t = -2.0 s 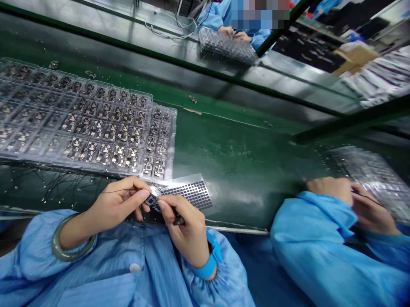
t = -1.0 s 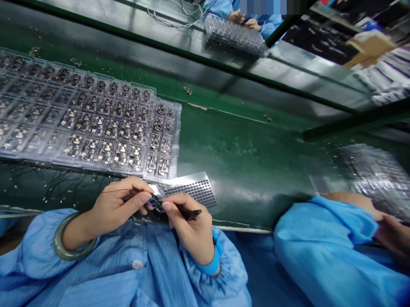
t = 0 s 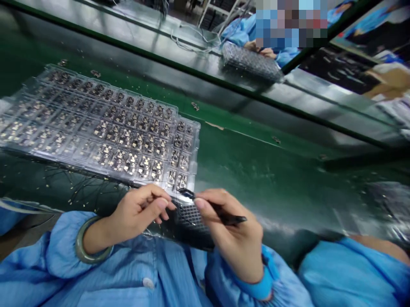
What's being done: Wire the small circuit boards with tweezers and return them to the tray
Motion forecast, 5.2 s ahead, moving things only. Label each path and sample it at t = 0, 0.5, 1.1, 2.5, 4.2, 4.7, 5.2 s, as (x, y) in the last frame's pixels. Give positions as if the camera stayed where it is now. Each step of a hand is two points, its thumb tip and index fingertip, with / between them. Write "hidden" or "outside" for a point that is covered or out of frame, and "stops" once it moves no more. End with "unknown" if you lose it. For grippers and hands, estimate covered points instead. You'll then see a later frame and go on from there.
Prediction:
black tweezers: (224, 217) (148, 101) (90, 123) (192, 142) (293, 150) (287, 154) (275, 162)
small circuit board: (322, 157) (322, 157) (322, 157) (322, 157) (322, 157) (280, 153) (244, 150)
left hand: (166, 202)/(169, 203) (176, 221)/(178, 222) (176, 231)/(180, 233) (174, 233)/(175, 236) unknown
right hand: (195, 199)/(192, 201) (140, 100)/(138, 102) (95, 120)/(101, 119) (189, 143)/(182, 136) (289, 148)/(291, 149) unknown

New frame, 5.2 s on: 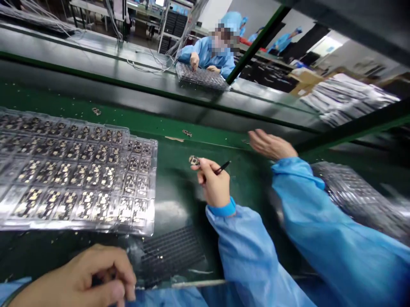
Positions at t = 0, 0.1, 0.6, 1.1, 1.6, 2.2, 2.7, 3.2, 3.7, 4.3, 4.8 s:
black tweezers: (220, 170) (211, 187) (165, 262) (164, 268) (164, 269) (204, 262) (178, 261) (172, 256) (173, 255) (176, 268) (172, 265)
small circuit board: (194, 161) (182, 179) (131, 247) (131, 251) (131, 248) (134, 266) outside outside outside (134, 275) (131, 270)
thin black wire: hidden hidden (94, 231) (96, 237) (90, 239) (90, 247) (109, 267) (110, 265) (111, 264) (104, 243) (105, 241)
left hand: (123, 285)/(129, 288) (124, 266)/(130, 273) (116, 244)/(120, 232) (122, 244)/(121, 246) (119, 242)/(117, 245) (117, 254)/(115, 262) (125, 296)/(132, 305) (127, 294)/(131, 302) (126, 296)/(132, 303) (127, 261)/(131, 264) (127, 255)/(128, 260)
right hand: (201, 158)/(195, 161) (186, 175)/(181, 179) (134, 246)/(131, 252) (136, 248)/(130, 254) (137, 246)/(131, 252) (196, 249)/(178, 242) (156, 257)/(159, 252) (149, 252)/(152, 252) (150, 251)/(153, 248) (160, 256)/(163, 252) (152, 249)/(155, 247)

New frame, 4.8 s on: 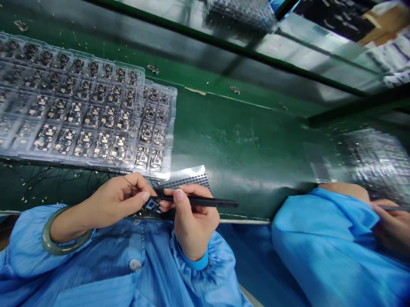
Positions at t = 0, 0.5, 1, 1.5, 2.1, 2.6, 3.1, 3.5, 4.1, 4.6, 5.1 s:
black tweezers: (197, 201) (197, 204) (220, 204) (171, 244) (168, 276) (182, 248) (216, 169) (90, 169) outside (246, 168) (194, 203)
small circuit board: (152, 206) (153, 204) (157, 199) (147, 208) (150, 214) (147, 216) (156, 122) hidden hidden hidden hidden
thin black wire: (127, 181) (128, 179) (126, 178) (115, 183) (82, 233) (74, 223) hidden hidden hidden hidden hidden
left hand: (150, 193)/(150, 197) (153, 193)/(149, 197) (150, 187)/(154, 192) (143, 195)/(145, 189) (146, 220)/(161, 205) (142, 212)/(147, 218) (149, 195)/(154, 173) (149, 209)/(163, 202) unknown
right hand: (177, 187)/(178, 187) (170, 193)/(174, 190) (217, 194)/(198, 197) (155, 211)/(150, 211) (165, 227)/(158, 217) (162, 222)/(152, 217) (165, 135)/(159, 120) (11, 131)/(35, 141) (5, 146)/(34, 150) (233, 155)/(210, 154) (175, 198)/(179, 198)

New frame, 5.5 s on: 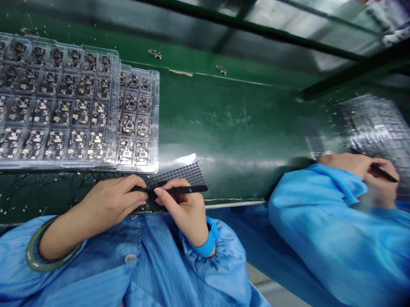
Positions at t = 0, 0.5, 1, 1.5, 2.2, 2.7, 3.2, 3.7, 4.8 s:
black tweezers: (177, 190) (180, 186) (179, 187) (179, 188) (177, 189) (180, 190) (183, 191) (180, 190) (183, 198)

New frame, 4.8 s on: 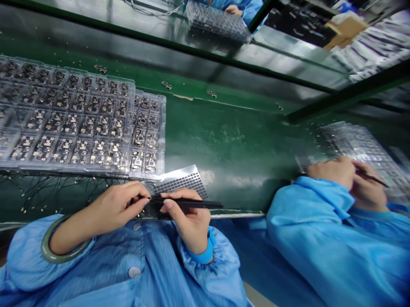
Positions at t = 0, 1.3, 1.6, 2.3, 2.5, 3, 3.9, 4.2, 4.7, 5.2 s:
black tweezers: (189, 203) hidden (235, 189) (149, 101) (150, 104) (148, 100) (228, 153) (200, 191) (202, 193) (202, 195)
small circuit board: (154, 105) (154, 105) (154, 105) hidden hidden hidden (175, 159) (161, 186) stops
left hand: (145, 200)/(148, 204) (154, 213)/(156, 213) (96, 186)/(103, 181) (148, 193)/(150, 196) (144, 185)/(147, 194) (146, 187)/(149, 193) (158, 182)/(157, 166) (156, 178)/(150, 181) (148, 179)/(149, 183) (147, 180)/(150, 183)

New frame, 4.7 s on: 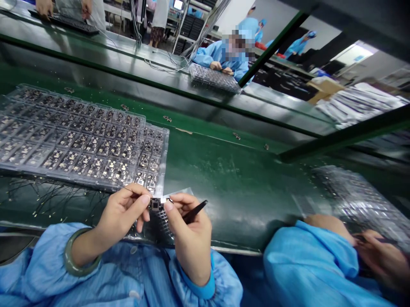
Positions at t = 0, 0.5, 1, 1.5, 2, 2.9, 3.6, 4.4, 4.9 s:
black tweezers: (193, 213) (193, 215) (194, 217) (206, 209) (194, 203) (196, 220) (196, 240) (197, 207) (177, 228)
left hand: (148, 194)/(148, 200) (148, 196)/(149, 200) (148, 198)/(147, 203) (151, 200)/(149, 203) (153, 198)/(151, 201) (155, 198)/(150, 201) (155, 201)/(151, 203) (150, 195)/(148, 199) (149, 198)/(143, 205)
right hand: (167, 202)/(169, 198) (168, 201)/(169, 199) (171, 202)/(172, 198) (217, 205)/(195, 199) (180, 194)/(181, 193) (169, 207)/(172, 202) (166, 218)/(167, 212) (182, 201)/(177, 196) (160, 212)/(159, 213)

